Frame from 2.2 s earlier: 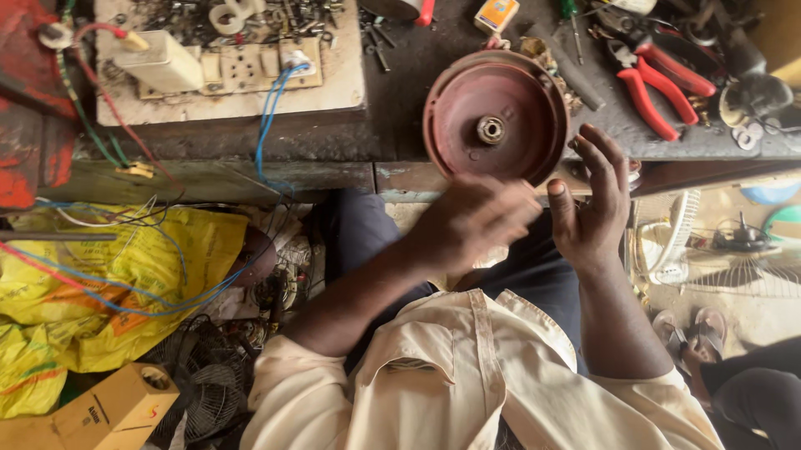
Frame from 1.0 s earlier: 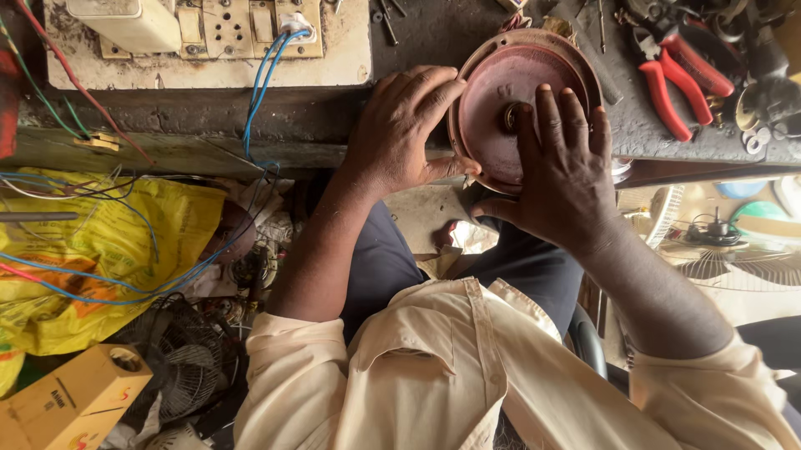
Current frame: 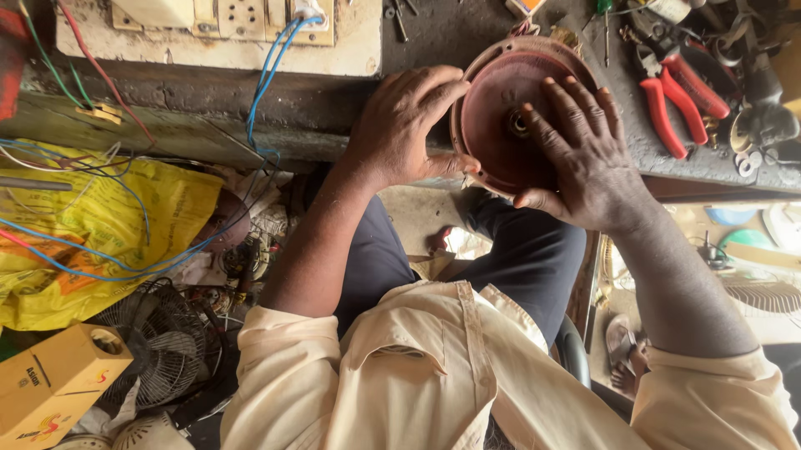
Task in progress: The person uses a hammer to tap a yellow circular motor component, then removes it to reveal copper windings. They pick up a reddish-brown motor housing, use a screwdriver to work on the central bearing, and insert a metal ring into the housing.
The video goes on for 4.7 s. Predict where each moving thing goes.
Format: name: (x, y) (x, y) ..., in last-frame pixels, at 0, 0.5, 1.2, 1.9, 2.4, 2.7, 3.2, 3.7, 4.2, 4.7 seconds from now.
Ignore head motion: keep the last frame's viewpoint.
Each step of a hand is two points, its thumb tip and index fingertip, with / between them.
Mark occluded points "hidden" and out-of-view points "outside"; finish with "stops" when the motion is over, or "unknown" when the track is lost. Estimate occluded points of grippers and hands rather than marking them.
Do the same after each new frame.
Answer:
left hand: (480, 174)/(462, 81) (481, 173)/(465, 82) (480, 177)/(466, 84) (482, 178)/(469, 85) (483, 178)/(468, 88) (483, 185)/(468, 92) (495, 198)/(455, 127) (496, 196)/(467, 142) (494, 194)/(466, 149) (491, 191)/(472, 144)
right hand: (515, 201)/(528, 106) (513, 203)/(523, 115) (521, 194)/(534, 112) (522, 186)/(528, 128) (525, 187)/(540, 110) (520, 194)/(528, 121) (512, 186)/(531, 128) (513, 177)/(532, 126) (517, 173)/(534, 127) (520, 170)/(533, 127)

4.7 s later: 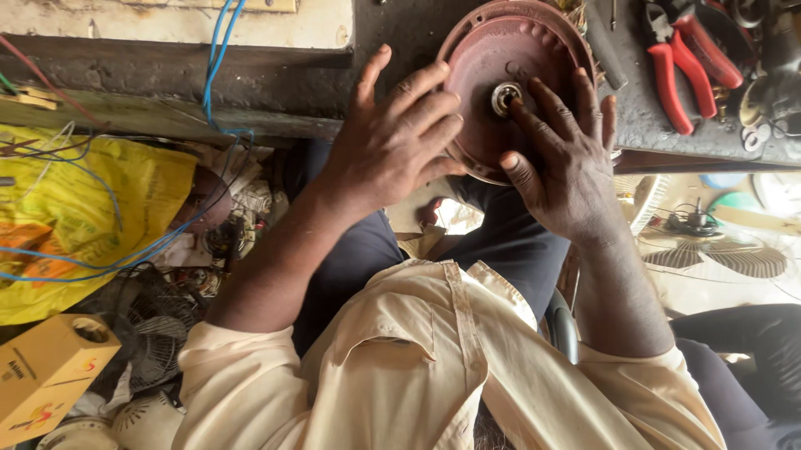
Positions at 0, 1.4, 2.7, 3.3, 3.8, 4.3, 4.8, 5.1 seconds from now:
left hand: (470, 174)/(449, 121) (515, 200)/(481, 153) (472, 172)/(451, 76) (474, 172)/(455, 77) (474, 174)/(454, 81) (475, 173)/(455, 73) (457, 144)/(454, 75) (445, 109)/(447, 62)
right hand: (501, 152)/(517, 100) (513, 149)/(523, 95) (536, 135)/(523, 91) (535, 130)/(511, 96) (549, 132)/(534, 89) (468, 143)/(518, 79) (485, 183)/(511, 107) (506, 166)/(517, 79)

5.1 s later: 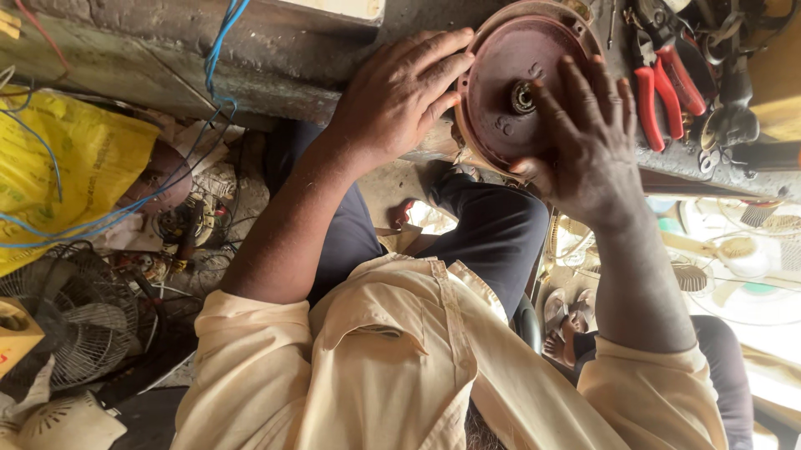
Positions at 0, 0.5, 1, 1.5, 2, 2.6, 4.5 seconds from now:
right hand: (522, 157)/(533, 76) (505, 164)/(532, 85) (515, 148)/(541, 75) (514, 172)/(530, 100) (517, 152)/(540, 75) (513, 161)/(529, 98) outside

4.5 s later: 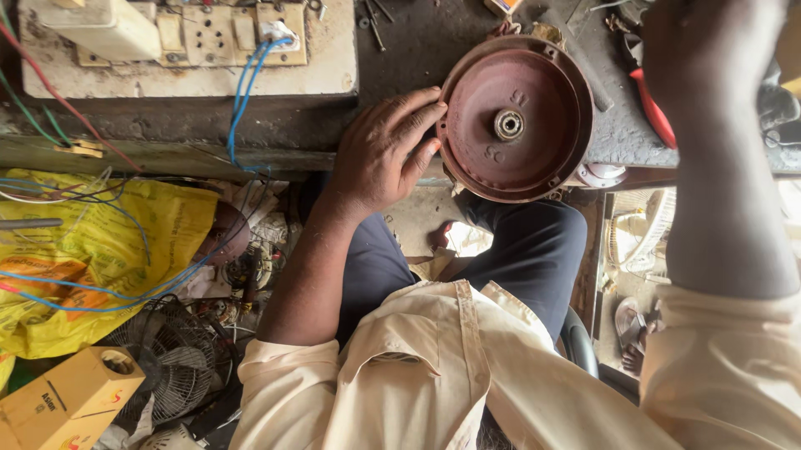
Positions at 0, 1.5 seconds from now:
left hand: (438, 142)/(438, 103) (445, 152)/(454, 124)
right hand: (688, 4)/outside (553, 117)/(592, 78)

